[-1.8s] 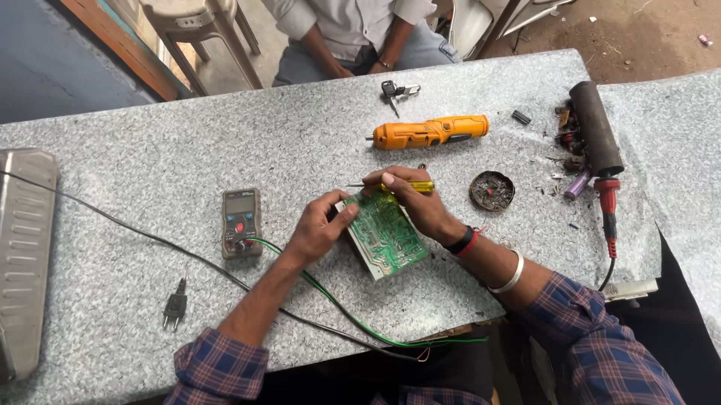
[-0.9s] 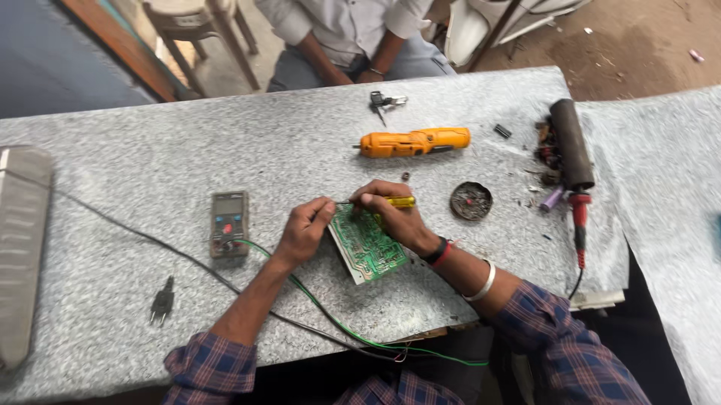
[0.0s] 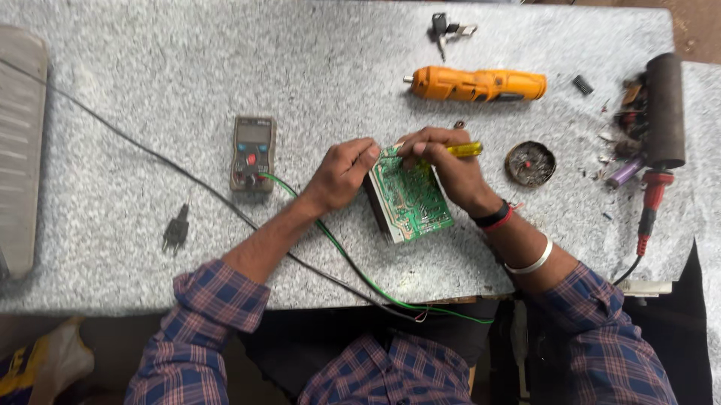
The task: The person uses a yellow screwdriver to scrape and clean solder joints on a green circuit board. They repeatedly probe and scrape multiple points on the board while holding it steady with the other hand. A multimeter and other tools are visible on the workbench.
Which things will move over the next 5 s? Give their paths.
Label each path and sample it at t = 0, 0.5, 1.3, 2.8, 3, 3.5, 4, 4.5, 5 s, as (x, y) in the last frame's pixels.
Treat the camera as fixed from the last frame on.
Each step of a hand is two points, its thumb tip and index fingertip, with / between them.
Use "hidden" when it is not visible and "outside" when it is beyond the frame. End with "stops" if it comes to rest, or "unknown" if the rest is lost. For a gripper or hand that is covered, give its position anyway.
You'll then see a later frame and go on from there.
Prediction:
green circuit board: (410, 195) (409, 197) (401, 215) (404, 213) (407, 212) (405, 213) (409, 210) stops
yellow-handled screwdriver: (439, 152) (438, 163) (437, 170) (440, 169) (442, 168) stops
left hand: (377, 148)/(370, 158) (380, 154)/(372, 167) (385, 163)/(376, 173) (385, 159)/(382, 175) (387, 160)/(382, 176) (386, 160)/(383, 175) (389, 157)/(384, 174) stops
right hand: (419, 147)/(404, 154) (420, 160)/(407, 171) (417, 170)/(406, 180) (416, 169)/(404, 179) (418, 170)/(406, 178) stops

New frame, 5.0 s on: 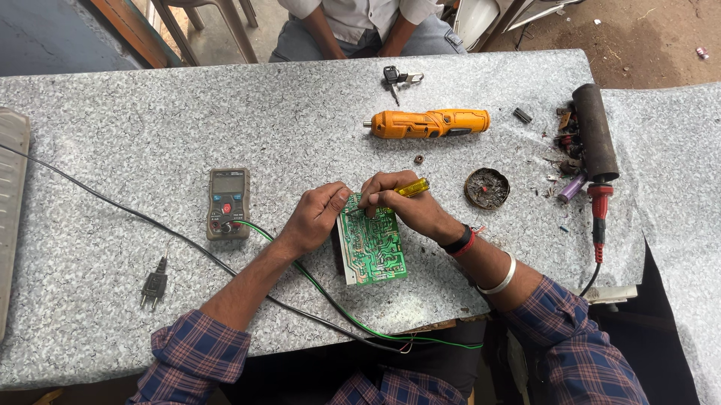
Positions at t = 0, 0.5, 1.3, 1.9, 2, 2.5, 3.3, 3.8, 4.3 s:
yellow-handled screwdriver: (395, 196) (396, 196) (398, 202) (401, 206) stops
left hand: (347, 191)/(346, 208) (348, 191)/(345, 206) (350, 197)/(348, 210) (352, 200)/(351, 214) stops
right hand: (373, 199)/(366, 209) (375, 199)/(366, 208) (378, 206)/(369, 215) (381, 208)/(372, 217) stops

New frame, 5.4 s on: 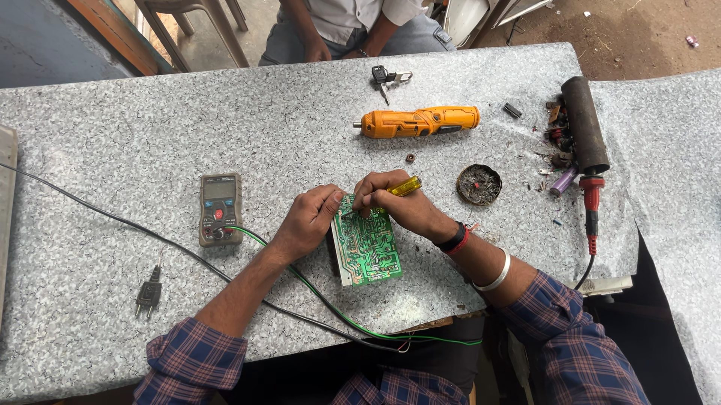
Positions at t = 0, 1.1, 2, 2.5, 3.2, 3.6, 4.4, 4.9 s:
green circuit board: (365, 240) (360, 231) (352, 202) (342, 211) (332, 204) (327, 235) (340, 224) (337, 232)
yellow-handled screwdriver: (389, 197) (389, 182) (417, 152) (393, 171) (387, 172) (388, 174) (386, 175) (378, 177)
left hand: (341, 194)/(340, 206) (329, 193)/(326, 171) (322, 208)/(331, 182) (315, 185)/(308, 184) (307, 182)/(304, 164) (318, 189)/(319, 182) (339, 203)/(334, 169) (337, 213)/(335, 174)
right hand: (369, 199)/(360, 209) (373, 183)/(364, 195) (404, 138)/(395, 145) (376, 169)/(362, 173) (366, 168)/(354, 177) (368, 165)/(360, 185) (359, 186)/(355, 180) (352, 190)/(348, 184)

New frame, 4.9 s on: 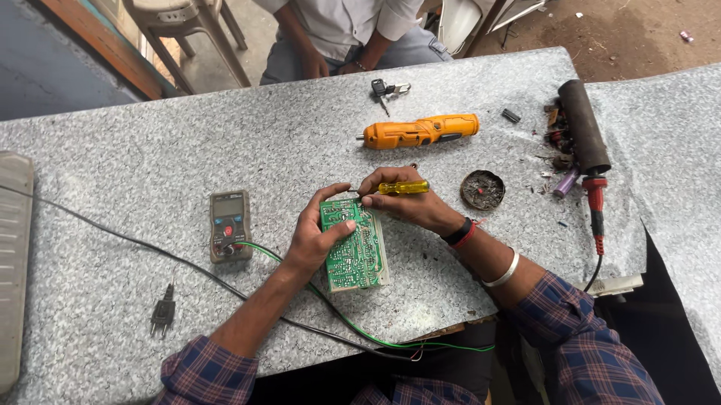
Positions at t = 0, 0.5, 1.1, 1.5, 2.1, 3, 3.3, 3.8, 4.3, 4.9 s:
green circuit board: (354, 244) (344, 234) (342, 233) (346, 231) (347, 232) (349, 241) (350, 239) (350, 239) (348, 240) (347, 258)
yellow-handled screwdriver: (392, 188) (390, 178) (387, 189) (388, 185) (390, 191) (386, 195) (387, 189) (389, 187) (385, 187) (384, 201)
left hand: (354, 225)/(349, 187) (339, 214)/(336, 197) (335, 211)/(334, 196) (336, 210)/(335, 197) (337, 210)/(334, 196) (352, 212)/(340, 202) (351, 208)/(342, 201) (350, 207)/(340, 201) (346, 207)/(336, 204) (343, 218)/(332, 224)
right hand: (367, 201)/(362, 196) (373, 174)/(360, 176) (365, 189)/(357, 196) (368, 183)/(359, 193) (368, 188)/(359, 197) (365, 210)/(365, 204) (366, 206)/(362, 199) (364, 204)/(367, 196) (360, 204)/(364, 197) (358, 216)/(362, 210)

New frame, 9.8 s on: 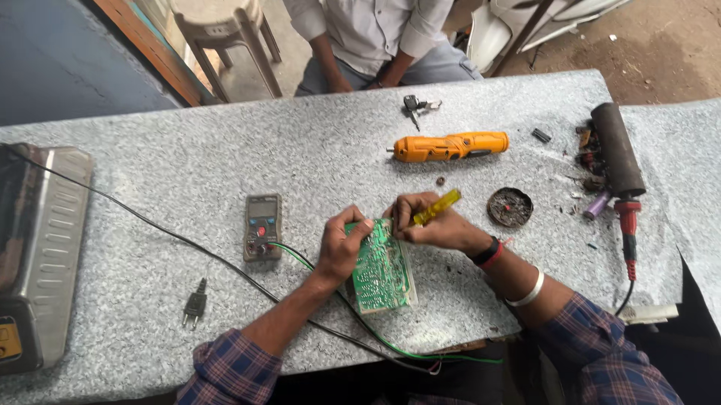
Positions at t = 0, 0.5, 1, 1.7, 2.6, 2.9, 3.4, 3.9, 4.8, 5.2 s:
green circuit board: (381, 266) (384, 256) (377, 248) (378, 246) (380, 247) (381, 246) (387, 254) stops
yellow-handled screwdriver: (428, 215) (432, 196) (421, 206) (422, 203) (427, 207) (429, 204) (431, 209) (433, 209) (437, 202) (438, 193)
left hand: (369, 224)/(363, 235) (371, 214)/(363, 223) (369, 209)/(360, 220) (370, 207)/(362, 218) (373, 206)/(368, 218) (374, 205)/(367, 217) (378, 209)/(370, 222) (378, 210)/(373, 223) (396, 230)/(378, 226) (388, 225)/(370, 229)
right hand: (398, 239)/(409, 233) (405, 215)/(413, 211) (397, 222)/(400, 217) (397, 219)/(401, 215) (402, 221)/(406, 215) (405, 219)/(407, 215) (408, 221)/(410, 217) (409, 225)/(413, 217) (408, 212)/(411, 206) (407, 202)/(414, 196)

